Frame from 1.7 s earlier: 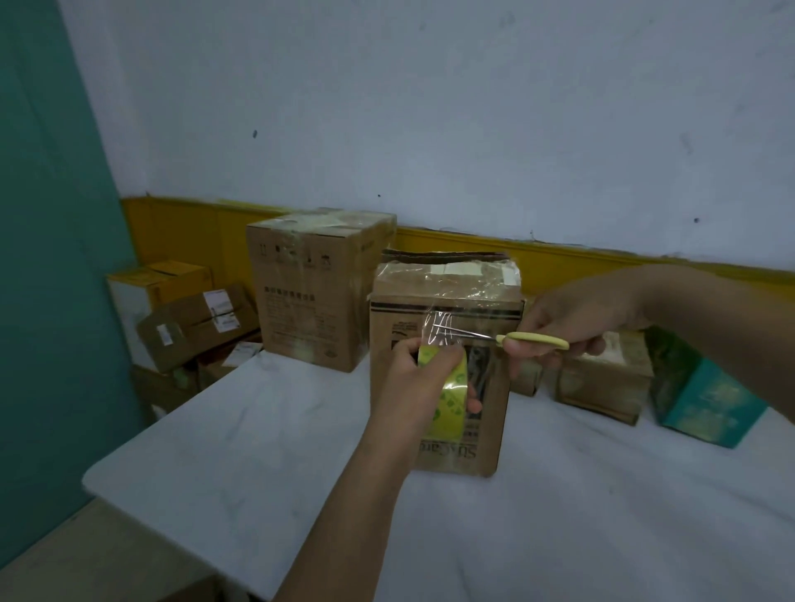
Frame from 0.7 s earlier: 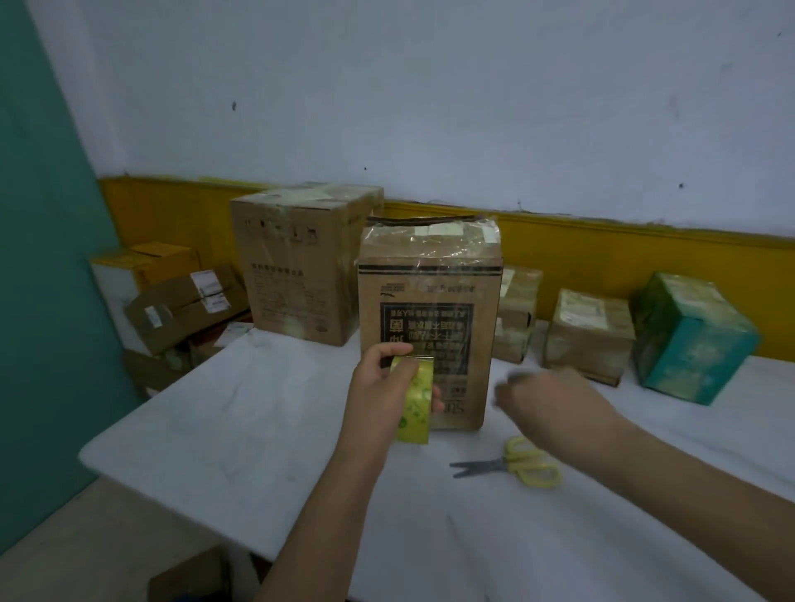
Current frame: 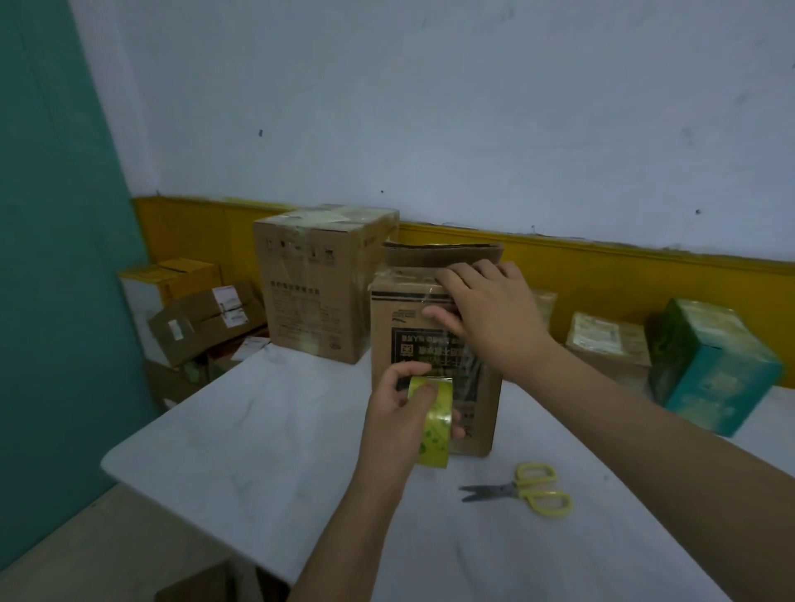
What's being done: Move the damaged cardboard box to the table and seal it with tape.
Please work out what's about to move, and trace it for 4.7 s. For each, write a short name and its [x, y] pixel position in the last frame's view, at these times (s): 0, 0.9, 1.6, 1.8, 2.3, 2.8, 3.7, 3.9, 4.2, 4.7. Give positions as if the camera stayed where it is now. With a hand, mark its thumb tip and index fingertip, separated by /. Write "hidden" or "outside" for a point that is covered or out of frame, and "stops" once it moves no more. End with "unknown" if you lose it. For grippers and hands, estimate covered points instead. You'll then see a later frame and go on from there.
yellow-green roll of clear tape: [431, 422] outside outside stops
left hand: [435, 384]/[433, 370] outside/[340, 519] [397, 557]/[338, 482] [400, 491]/[353, 432] [413, 240]/[405, 201] [442, 263]/[451, 263] [439, 267]/[428, 213] [404, 255]/[406, 220] [402, 270]/[400, 245] [305, 486]/[294, 486]
right hand: [427, 305]/[445, 278] [378, 526]/[391, 551] [401, 545]/[438, 480] [455, 501]/[453, 462] [482, 252]/[509, 206] [486, 258]/[461, 261] [505, 255]/[510, 215] [490, 306]/[495, 257] [459, 323]/[464, 280] [404, 466]/[391, 447]

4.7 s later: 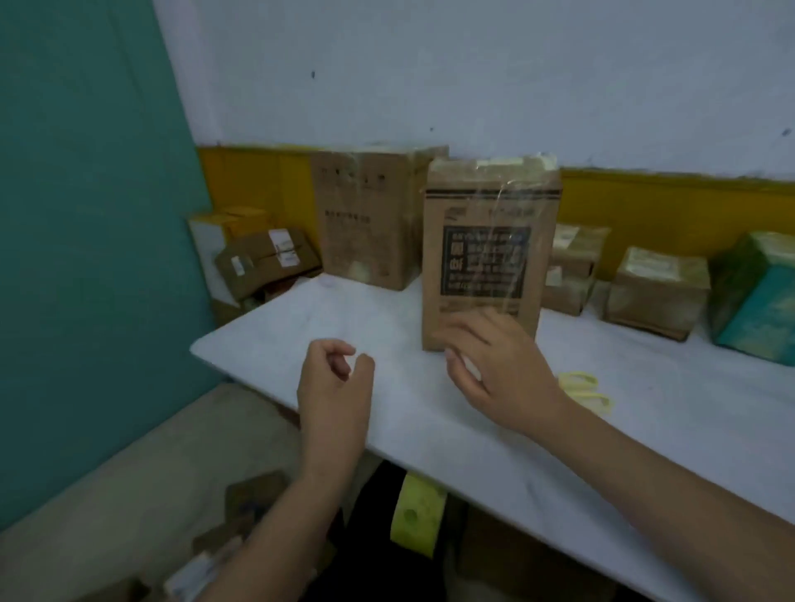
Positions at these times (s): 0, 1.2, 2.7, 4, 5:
yellow-green roll of clear tape: [419, 514] [396, 466] [488, 149] [453, 127] [392, 220]
left hand: [363, 355]/[354, 353] [453, 416]/[444, 430] [461, 149]/[465, 157] [437, 110]/[489, 73] [407, 199]/[440, 167]
right hand: [451, 344]/[439, 332] [442, 396]/[446, 395] [573, 168]/[575, 177] [537, 172]/[533, 182] [427, 166]/[456, 172]

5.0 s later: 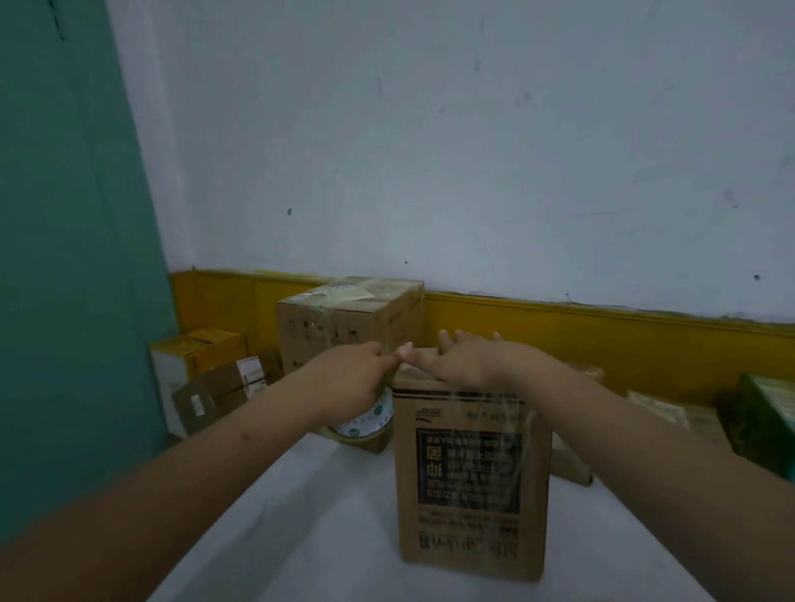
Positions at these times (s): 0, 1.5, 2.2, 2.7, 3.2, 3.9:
brown cardboard box with black printed panel: [472, 469] [460, 452] [456, 431] stops
yellow-green roll of clear tape: [361, 412] [443, 460] [458, 468] [470, 483] [471, 482] [458, 492]
yellow-handled scissors: outside outside outside [419, 321] [539, 385] [517, 438]
left hand: [380, 376]/[415, 336] [466, 372]/[429, 390] [471, 412]/[464, 423] [475, 423]/[482, 442] [480, 425]/[474, 428] [464, 440]/[462, 437]
right hand: [399, 350]/[433, 336] [443, 372]/[440, 327] outside [416, 325]/[419, 343] [528, 396]/[519, 408] [519, 453]/[525, 459]

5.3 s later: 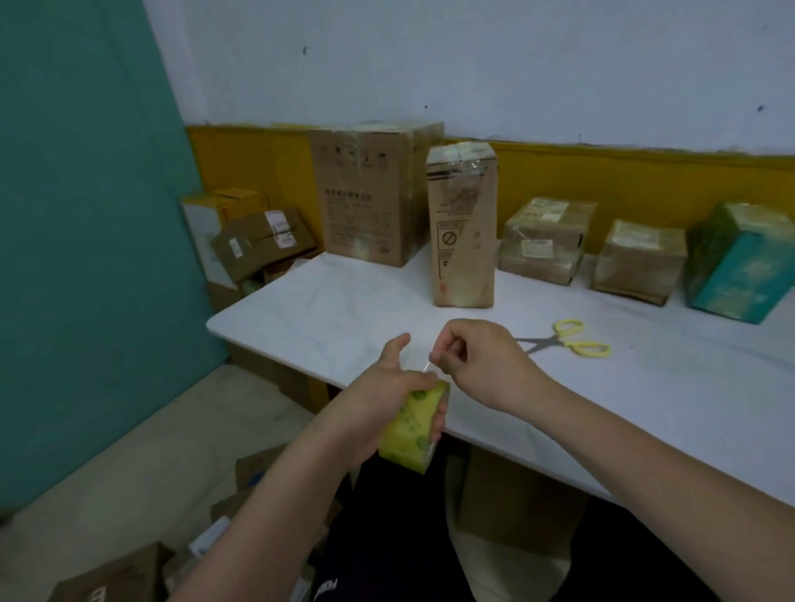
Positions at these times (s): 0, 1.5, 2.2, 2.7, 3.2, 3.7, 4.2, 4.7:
brown cardboard box with black printed panel: [462, 226] [466, 221] [471, 223] [486, 212] [492, 208] [481, 234] [475, 249] [476, 249]
left hand: [441, 378]/[418, 337] [443, 138]/[443, 116] [467, 169]/[471, 164] [473, 155]/[476, 122] [487, 175]/[462, 165] [475, 227]/[461, 201] [471, 235]/[451, 223] [475, 234]/[467, 221]
right hand: [431, 351]/[436, 359] [496, 150]/[492, 131] [481, 174]/[480, 167] [517, 160]/[538, 130] [512, 170]/[507, 163] [493, 209]/[510, 186] [490, 209]/[495, 218] [484, 217]/[496, 221]

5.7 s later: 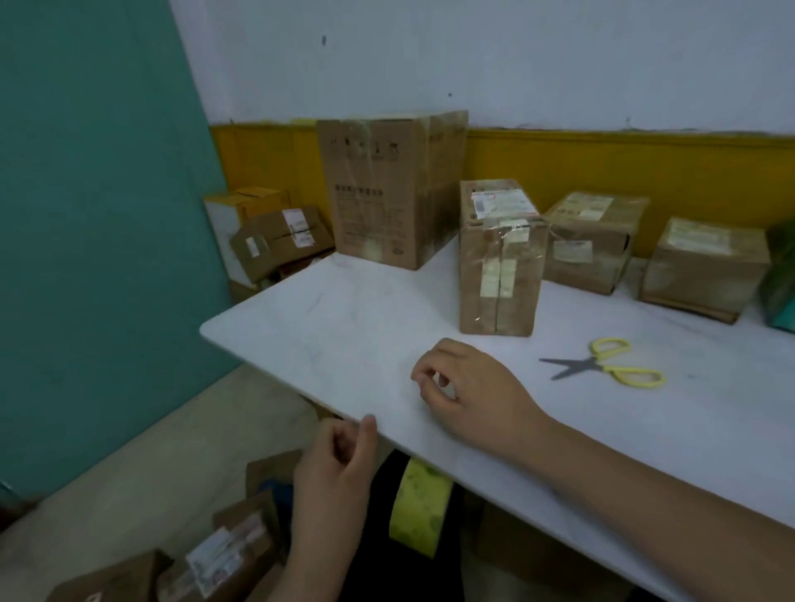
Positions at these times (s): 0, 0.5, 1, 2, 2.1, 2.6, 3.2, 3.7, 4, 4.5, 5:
brown cardboard box with black printed panel: [499, 257] [499, 257] [499, 257] [499, 257] [499, 257] [499, 257] [499, 257] [512, 254] [515, 254] [551, 273] [600, 292]
yellow-green roll of clear tape: [421, 506] [394, 531] [364, 514] [410, 300] [409, 291] [401, 273] [439, 259] [447, 270] [453, 278] [525, 309] [490, 275]
left hand: [371, 412]/[360, 456] [435, 466]/[432, 496] [420, 426]/[411, 456] [451, 328]/[424, 329] [441, 321]/[407, 324] [425, 301]/[398, 301] [452, 276]/[440, 272] [473, 286]/[456, 291] [476, 306]/[466, 301] [524, 342]/[505, 331] [498, 307]/[470, 298]
right hand: [421, 370]/[416, 377] [400, 412]/[378, 404] [402, 421]/[384, 426] [549, 304]/[550, 308] [558, 297]/[559, 299] [570, 287]/[571, 288] [532, 270]/[530, 259] [506, 265]/[564, 233] [482, 285]/[573, 240] [579, 316]/[634, 257] [680, 347]/[715, 267]

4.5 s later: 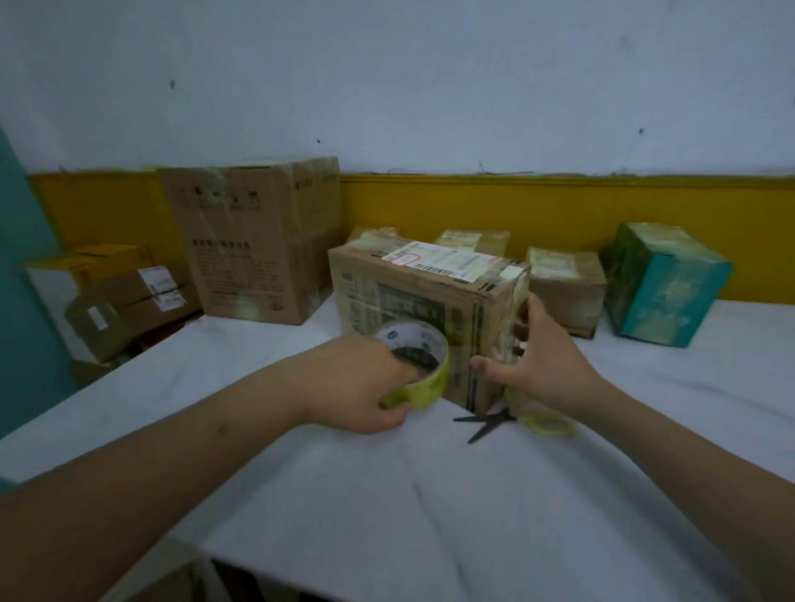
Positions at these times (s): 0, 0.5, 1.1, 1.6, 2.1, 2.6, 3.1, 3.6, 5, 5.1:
brown cardboard box with black printed panel: [431, 317] [479, 331] [500, 336] [539, 328] [575, 325] [555, 334] [543, 341] [537, 345] [592, 384] [589, 379]
yellow-green roll of clear tape: [409, 362] [368, 330] [368, 303] [398, 315] [441, 321] [426, 313] [420, 328] [435, 310] [520, 390] [520, 389]
left hand: [413, 399]/[391, 391] [380, 365]/[351, 357] [385, 329]/[380, 327] [428, 342]/[421, 337] [468, 349]/[443, 343] [453, 347]/[415, 341] [428, 367]/[421, 347] [456, 355]/[436, 353] [519, 435]/[534, 406] [532, 425]/[527, 400]
right hand: [462, 361]/[502, 293] [554, 379]/[567, 295] [585, 381]/[578, 298] [609, 337]/[596, 306] [446, 251]/[476, 236] [459, 286]/[474, 283] [469, 316]/[473, 300] [459, 325]/[454, 296] [629, 382]/[572, 290] [605, 363]/[576, 289]

